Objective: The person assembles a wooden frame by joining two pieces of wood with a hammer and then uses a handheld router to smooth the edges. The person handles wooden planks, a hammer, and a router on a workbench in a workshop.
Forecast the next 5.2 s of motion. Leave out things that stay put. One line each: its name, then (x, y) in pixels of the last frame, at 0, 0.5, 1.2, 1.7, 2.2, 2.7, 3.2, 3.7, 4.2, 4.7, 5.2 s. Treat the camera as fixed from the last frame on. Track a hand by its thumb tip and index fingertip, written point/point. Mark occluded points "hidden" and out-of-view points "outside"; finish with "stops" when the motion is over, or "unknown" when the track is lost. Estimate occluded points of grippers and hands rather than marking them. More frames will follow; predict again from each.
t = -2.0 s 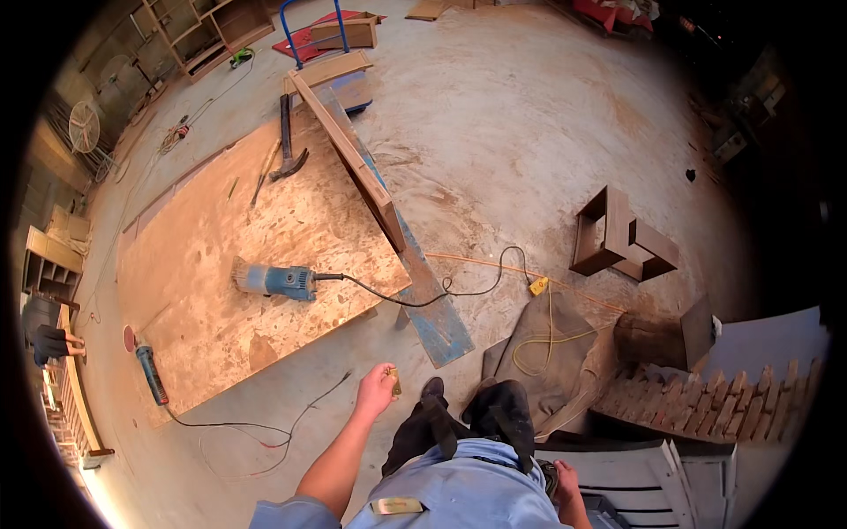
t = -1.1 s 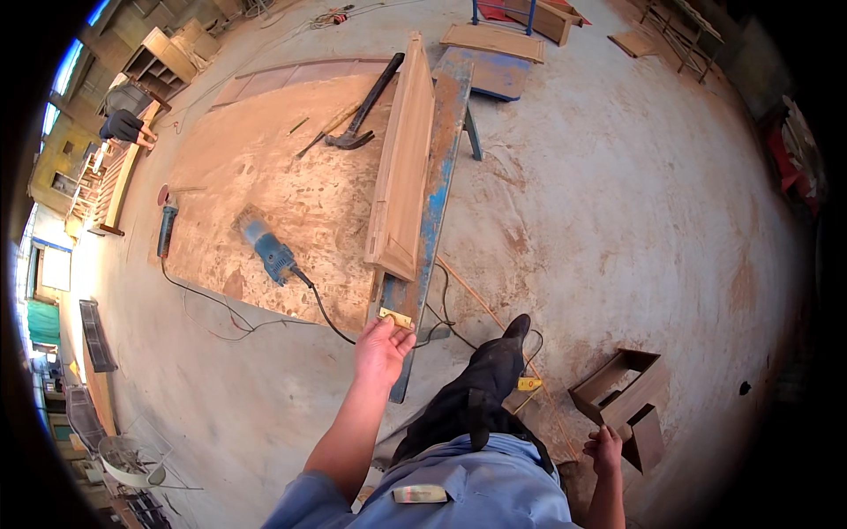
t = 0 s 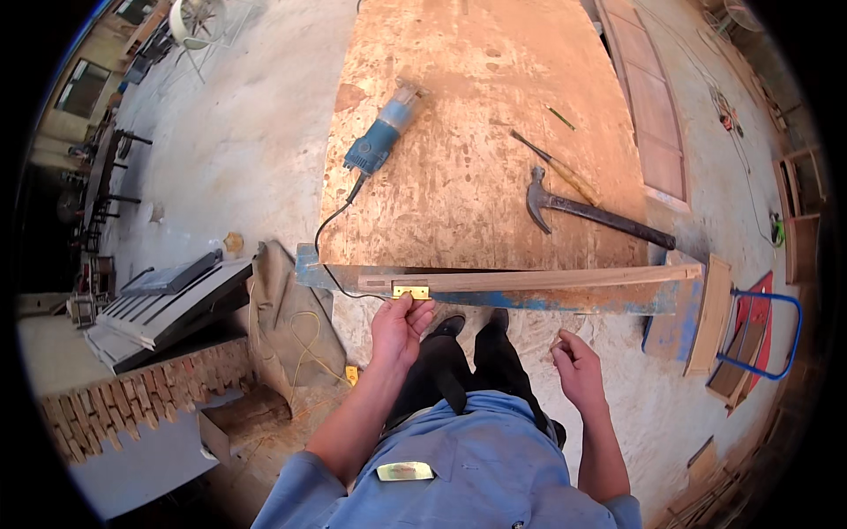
small brass hinge: (412, 291) (411, 288) (413, 286) (416, 286) (416, 287) (418, 289) (372, 255) (424, 209) (421, 205) (421, 205) hidden
framed wooden door panel: (529, 279) (529, 279) (525, 283) (524, 282) (524, 283) (523, 283) (530, 284) (524, 287) (560, 287) (571, 319) (591, 430)
left hand: (403, 292)/(412, 292) (407, 289)/(416, 294) (415, 287)/(428, 296) (418, 285)/(429, 297) (416, 285)/(431, 296) (420, 287)/(434, 300) (379, 258)/(386, 260) (416, 214)/(412, 211) (415, 312)/(413, 285) (454, 357)/(468, 328) (558, 431)/(574, 420)
right hand: (556, 350)/(558, 334) (558, 286)/(560, 256) (548, 299)/(547, 265) (549, 297)/(549, 264) (547, 298)/(547, 264) (547, 298)/(547, 264) (543, 295)/(546, 269) (535, 297)/(542, 276) (525, 306)/(535, 288) (519, 348)/(523, 344) (578, 451)/(589, 438)

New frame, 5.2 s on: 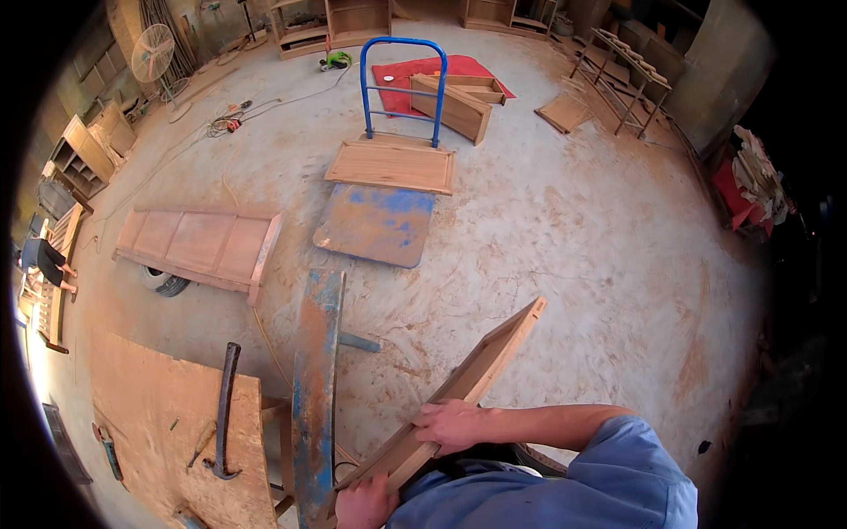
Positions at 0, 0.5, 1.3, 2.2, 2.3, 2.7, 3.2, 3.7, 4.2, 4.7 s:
framed wooden door panel: (450, 397) (461, 337) (411, 168) (386, 171) (387, 169) (399, 170) stops
left hand: (393, 493)/(381, 479) (428, 325)/(428, 318) (373, 313)/(361, 322) (504, 319)/(518, 319) (493, 306)/(502, 312) (400, 248)/(399, 260) (450, 140)/(444, 143) (467, 155)/(464, 159) (512, 83)/(511, 86) unknown
right hand: (440, 451)/(428, 438) (538, 340)/(538, 325) (456, 156)/(464, 155) (418, 147)/(422, 144) (423, 154)/(427, 153) (475, 164)/(483, 172) (441, 112)/(433, 100) (600, 144)/(601, 150) (586, 130)/(586, 137) (569, 133)/(573, 142)

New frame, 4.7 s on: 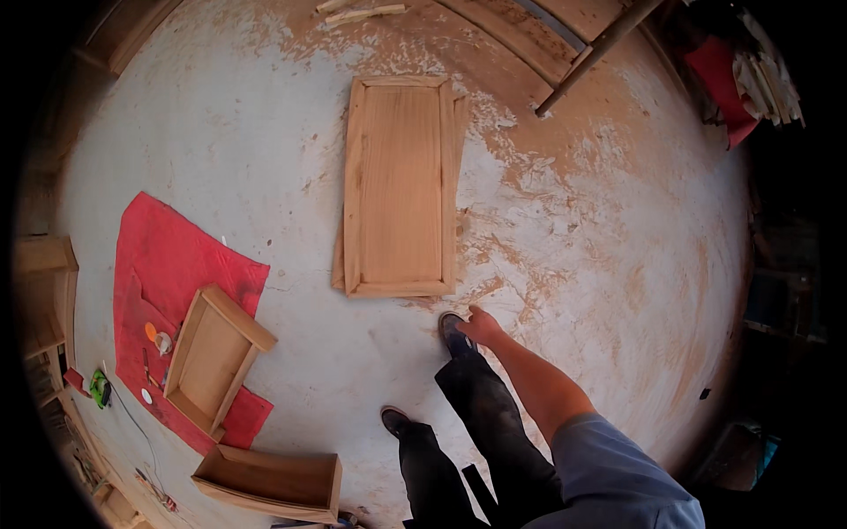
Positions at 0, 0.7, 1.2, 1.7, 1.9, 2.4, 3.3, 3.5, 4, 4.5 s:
framed wooden door panel: (400, 185) (396, 200) (393, 174) (446, 192) (532, 315) (522, 454) outside outside outside outside
right hand: (456, 327)/(471, 309) (446, 256)/(452, 261) (424, 246)/(431, 250) (526, 194)/(531, 211) (678, 305)/(661, 301) (667, 390)/(643, 379) outside outside outside outside

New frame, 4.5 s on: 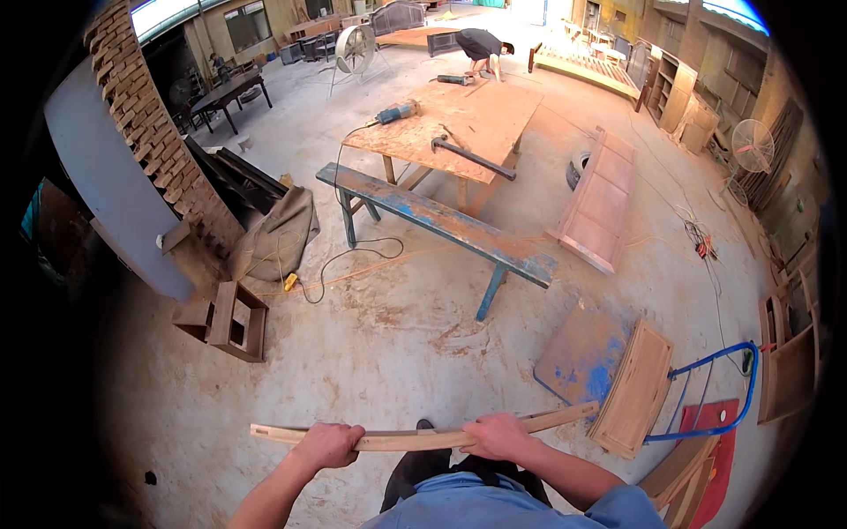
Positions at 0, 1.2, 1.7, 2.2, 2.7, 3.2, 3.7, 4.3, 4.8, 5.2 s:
framed wooden door panel: (423, 438) (412, 220) (410, 218) (405, 219) (409, 221) (399, 213) stops
claw hammer with dark handle: (470, 156) (470, 156) (470, 156) (470, 156) (466, 167) (464, 152) (481, 171) (453, 158) (420, 159) (414, 158)
wood-handled chisel: (457, 136) (457, 136) (457, 136) (457, 136) (457, 136) (457, 136) (457, 135) (330, 101) (324, 117) (332, 123)
left hand: (355, 449)/(354, 436) (371, 164)/(375, 163) (371, 159)/(374, 159) (373, 158)/(381, 149) (389, 159)/(397, 148) (430, 147)/(436, 142) (453, 143)/(455, 142) (339, 110)/(334, 112) (337, 129)/(333, 129) (341, 135)/(338, 132)
right hand: (465, 449)/(475, 434) (414, 180)/(425, 177) (412, 174)/(424, 173) (425, 163)/(435, 159) (469, 176)/(474, 171) (457, 161)/(466, 170) (465, 183)/(472, 191) (450, 171)/(457, 172) (420, 166)/(428, 169) (412, 164)/(420, 172)

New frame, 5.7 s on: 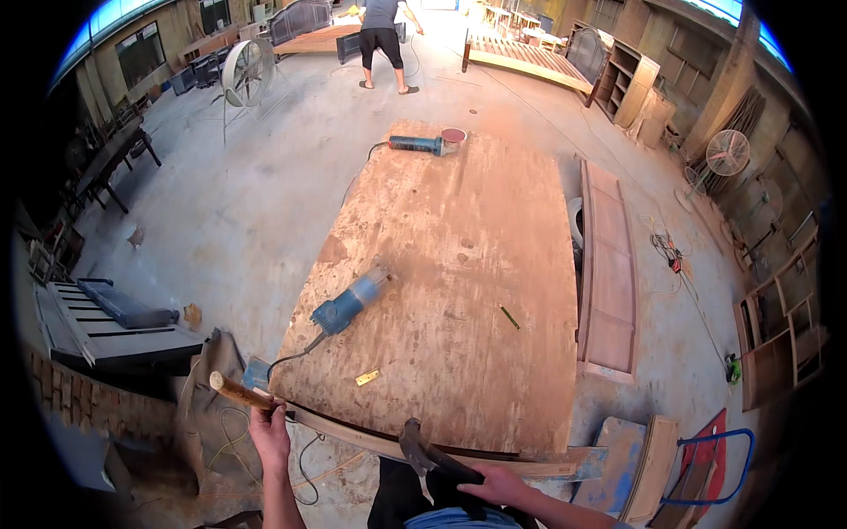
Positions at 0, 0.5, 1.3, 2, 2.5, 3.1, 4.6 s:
wood-handled chisel: (251, 397) (238, 394) (239, 391) (237, 389) (237, 388) hidden (249, 397)

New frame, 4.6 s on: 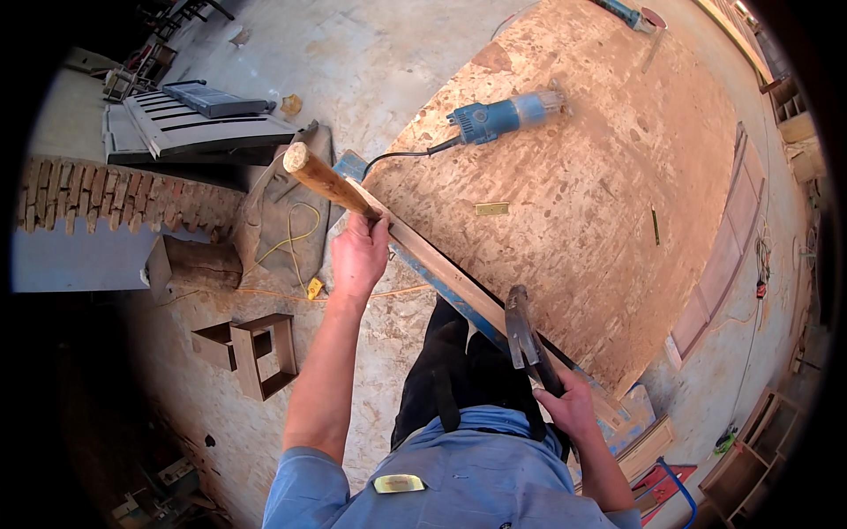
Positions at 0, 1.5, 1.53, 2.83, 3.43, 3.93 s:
claw hammer with dark handle: (540, 360) (445, 205) (453, 207) (515, 326) stops
wood-handled chisel: (337, 188) (353, 202) (358, 205) (297, 149) (301, 147) (303, 145)
left hand: (384, 220)/(375, 212) (387, 223)/(380, 218) (387, 224)/(380, 218) (353, 190)/(348, 191) stops
right hand: (535, 394)/(544, 381) (490, 264)/(497, 209) (501, 276)/(511, 229) (516, 362)/(528, 342) stops

